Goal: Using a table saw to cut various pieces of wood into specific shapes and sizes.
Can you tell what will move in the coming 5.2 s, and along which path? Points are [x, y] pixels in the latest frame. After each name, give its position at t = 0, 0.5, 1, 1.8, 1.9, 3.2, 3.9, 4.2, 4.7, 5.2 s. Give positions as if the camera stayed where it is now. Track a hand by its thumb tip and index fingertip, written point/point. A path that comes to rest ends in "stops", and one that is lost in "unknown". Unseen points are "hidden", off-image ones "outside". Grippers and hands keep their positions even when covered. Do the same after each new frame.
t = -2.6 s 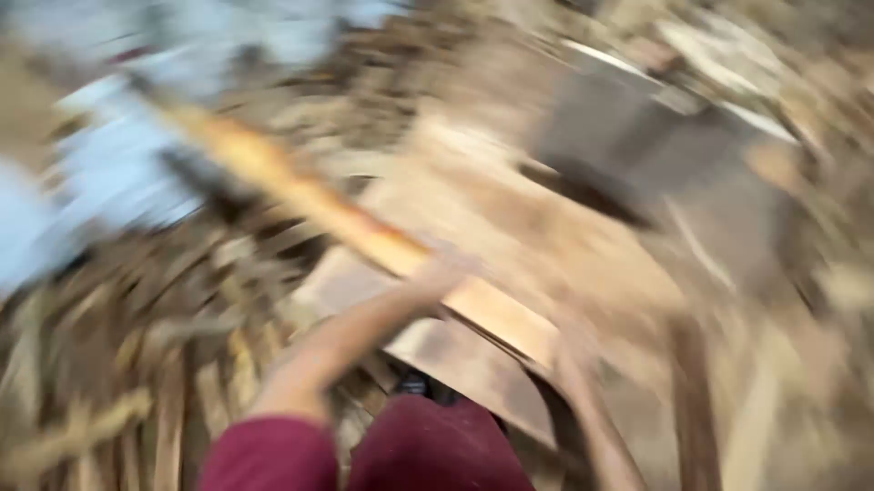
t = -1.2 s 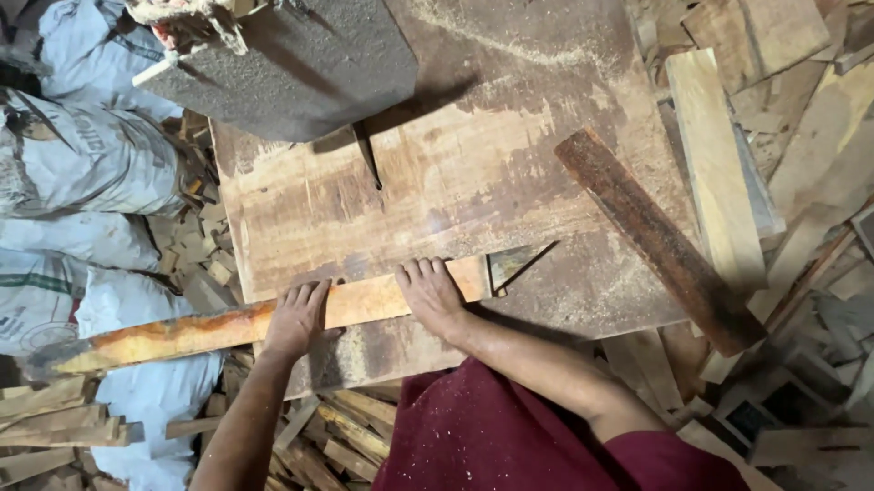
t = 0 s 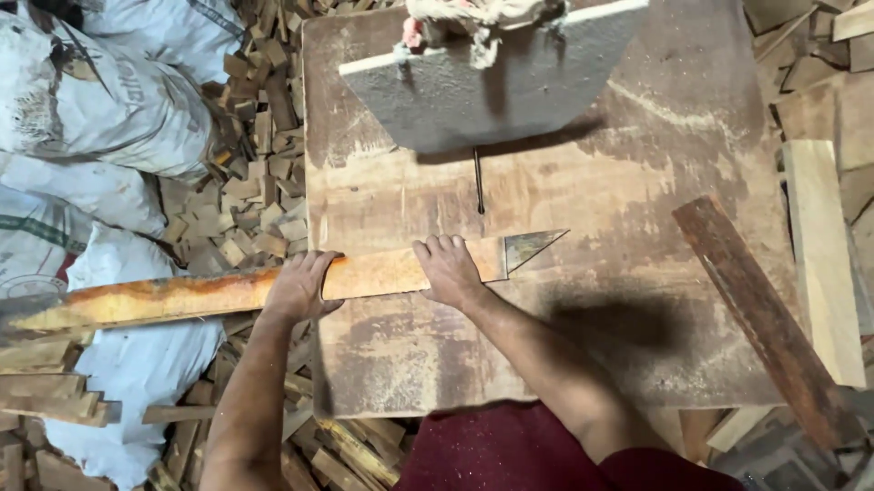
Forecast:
long orange plank with dark tip: [266, 289] [243, 238] [250, 224] [250, 209] [244, 211] [250, 224] [258, 203] [259, 200] [264, 193] [259, 186]
left hand: [342, 302]/[336, 252] [321, 260]/[317, 211] [321, 249]/[314, 197] [319, 235]/[316, 184] [319, 232]/[315, 182] [223, 221]/[245, 214] [227, 205]/[245, 198] [228, 201]/[245, 195] [227, 194]/[246, 190] [230, 184]/[248, 179]
right hand: [427, 287]/[419, 245] [405, 254]/[401, 203] [405, 238]/[397, 186] [404, 225]/[396, 172] [403, 226]/[396, 174] [396, 232]/[390, 184] [399, 217]/[393, 165] [400, 215]/[394, 161] [402, 207]/[396, 156] [400, 194]/[395, 137]

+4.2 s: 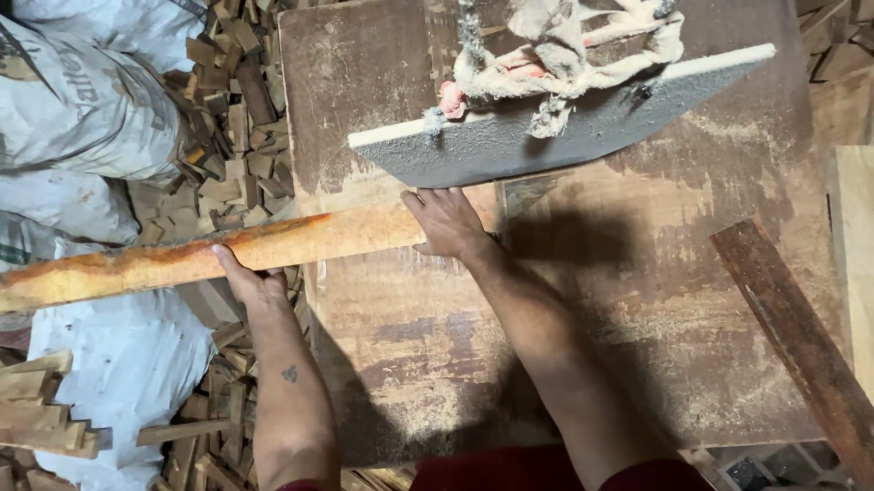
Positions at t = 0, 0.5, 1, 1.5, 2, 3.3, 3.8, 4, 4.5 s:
long orange plank with dark tip: [253, 250] [256, 241] [250, 234] [263, 353] [331, 390] [559, 412] [547, 396] [501, 382] [548, 386]
dark brown board: [795, 334] [795, 334] [795, 334] [795, 334] [795, 334] [690, 378] [678, 341] [648, 327] [678, 330]
left hand: [213, 248]/[231, 235] [211, 242]/[231, 229] [213, 230]/[232, 216] [257, 338]/[267, 324] [399, 379]/[376, 322] [626, 416]/[634, 341] [562, 378]/[564, 312] [562, 378]/[564, 314] [559, 371]/[556, 303]
right hand: [421, 252]/[408, 192] [421, 242]/[409, 183] [419, 227]/[406, 162] [450, 337]/[437, 284] [482, 364]/[474, 322] [674, 397]/[683, 347] [685, 368]/[714, 317] [750, 347]/[763, 323] [740, 367]/[764, 329]

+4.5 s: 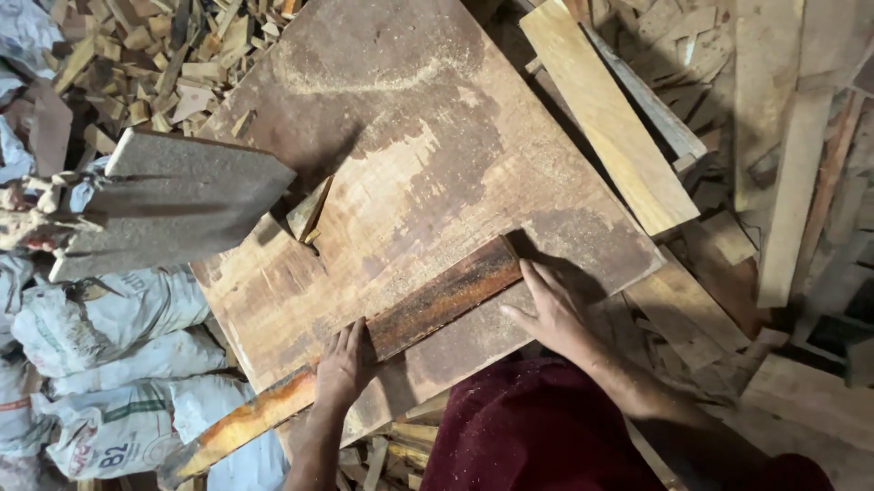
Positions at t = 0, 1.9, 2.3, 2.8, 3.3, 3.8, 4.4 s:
long orange plank with dark tip: [298, 389] [321, 398] [316, 395] [311, 395] [303, 402] [312, 375] [304, 319]
dark brown board: [440, 297] hidden hidden [385, 345] [413, 329] [413, 293] [399, 214]
left hand: [385, 367]/[355, 316] [392, 394]/[358, 341] [388, 363]/[372, 345] [370, 387]/[346, 362] [368, 387]/[329, 345] [335, 388]/[296, 358] [328, 324]/[287, 297]

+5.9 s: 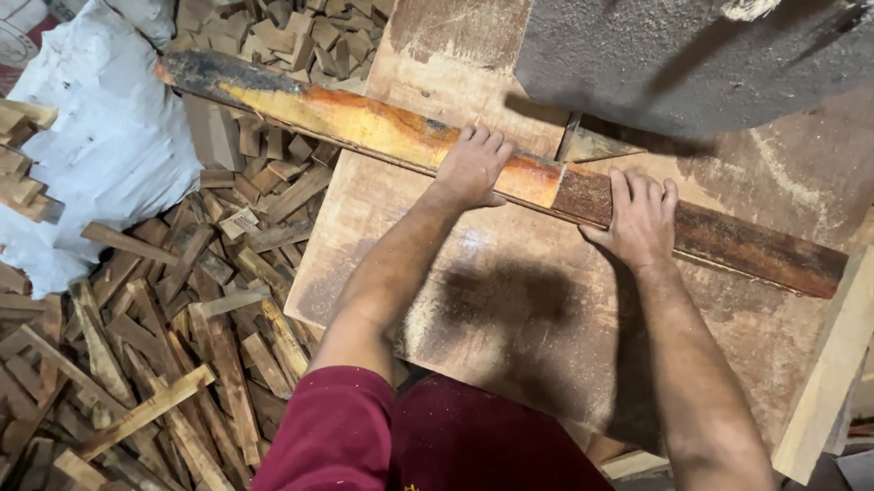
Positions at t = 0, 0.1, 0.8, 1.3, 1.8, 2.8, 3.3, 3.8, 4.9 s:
long orange plank with dark tip: [485, 166] [485, 165] [494, 135] [498, 121] [494, 111] [315, 260] [308, 284] [451, 280] [515, 298]
dark brown board: [699, 232] [701, 230] [712, 197] [714, 180] [715, 168] [765, 195] [651, 433] [558, 421] [580, 295]
short pale board with orange streak: hidden hidden hidden hidden hidden [760, 246] [657, 409] [548, 422] [574, 392]
left hand: [503, 204]/[508, 146] [503, 202]/[508, 140] [513, 176]/[521, 108] [518, 157]/[526, 88] [523, 146]/[522, 97] [432, 356]/[458, 291] [470, 349]/[475, 288] [599, 338]/[604, 281] [469, 299]/[483, 230]
right hand: [581, 233]/[616, 170] [581, 230]/[616, 168] [593, 205]/[627, 137] [595, 189]/[633, 120] [599, 175]/[639, 108] [657, 120]/[715, 68] [580, 413]/[569, 372] [489, 446]/[509, 380] [602, 333]/[641, 279]

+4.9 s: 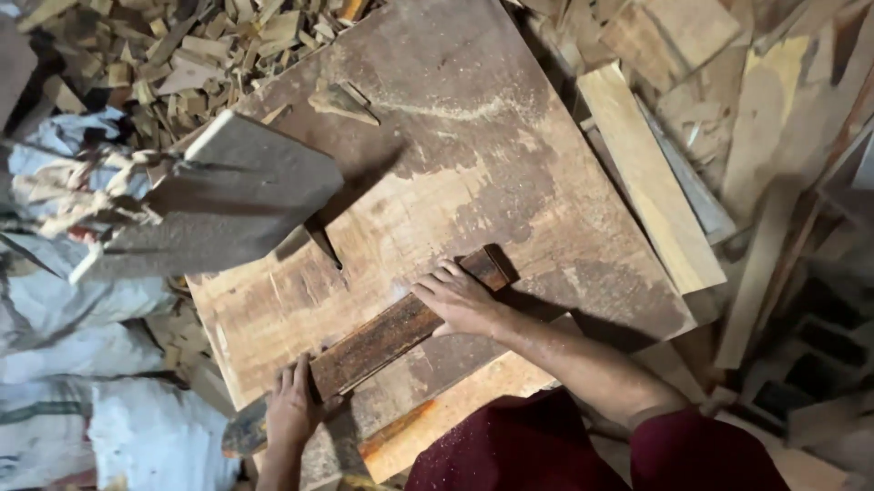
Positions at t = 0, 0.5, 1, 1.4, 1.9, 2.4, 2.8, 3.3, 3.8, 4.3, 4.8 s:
long orange plank with dark tip: [348, 378] [362, 355] [360, 366] [345, 370] [330, 373] [330, 374] [334, 361] [355, 304] [350, 285] [346, 263] [339, 252]
dark brown board: [407, 323] [411, 317] [411, 318] [409, 312] [377, 325] [376, 324] [394, 309] [410, 252] [407, 230] [401, 207] [392, 193]
left hand: [341, 399]/[303, 352] [343, 393]/[306, 348] [340, 396]/[307, 355] [340, 391]/[308, 354] [300, 423]/[253, 387] [296, 419]/[256, 382] [299, 411]/[265, 377] [313, 349]/[281, 317] [309, 328]/[279, 299] [305, 310]/[273, 278] [303, 297]/[274, 272]
right hand: [436, 337]/[414, 282] [439, 335]/[420, 277] [437, 336]/[409, 275] [408, 348]/[366, 297] [378, 363]/[341, 319] [377, 361]/[342, 316] [389, 324]/[352, 301] [409, 287]/[376, 241] [404, 266]/[373, 219] [402, 250]/[370, 199] [393, 236]/[360, 187]

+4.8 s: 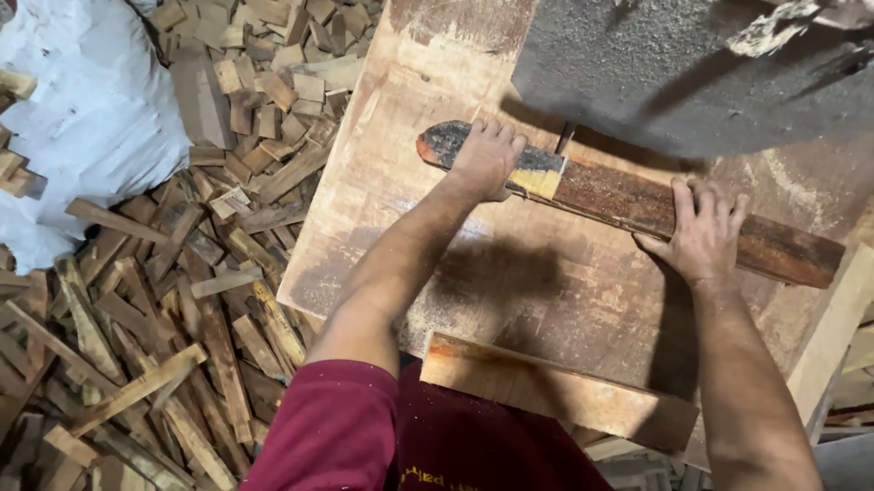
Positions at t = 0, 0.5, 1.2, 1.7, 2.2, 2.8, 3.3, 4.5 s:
long orange plank with dark tip: [587, 200] [591, 185] [592, 171] [588, 157] [570, 139] [450, 112] [397, 300] [399, 282]
dark brown board: [699, 222] [702, 203] [701, 186] [701, 177] [710, 181] [711, 147] [663, 174] [630, 212]
left hand: [506, 193]/[513, 143] [508, 179]/[513, 126] [509, 166]/[517, 111] [506, 150]/[517, 98] [510, 142]/[509, 106] [475, 142]/[469, 88] [464, 348]/[432, 277] [601, 195]/[610, 160]
right hand: [635, 239]/[677, 179] [640, 225]/[684, 165] [643, 210]/[689, 148] [646, 197]/[694, 140] [649, 189]/[685, 135] [653, 150]/[705, 89] [668, 162]/[692, 142] [642, 178]/[661, 191]

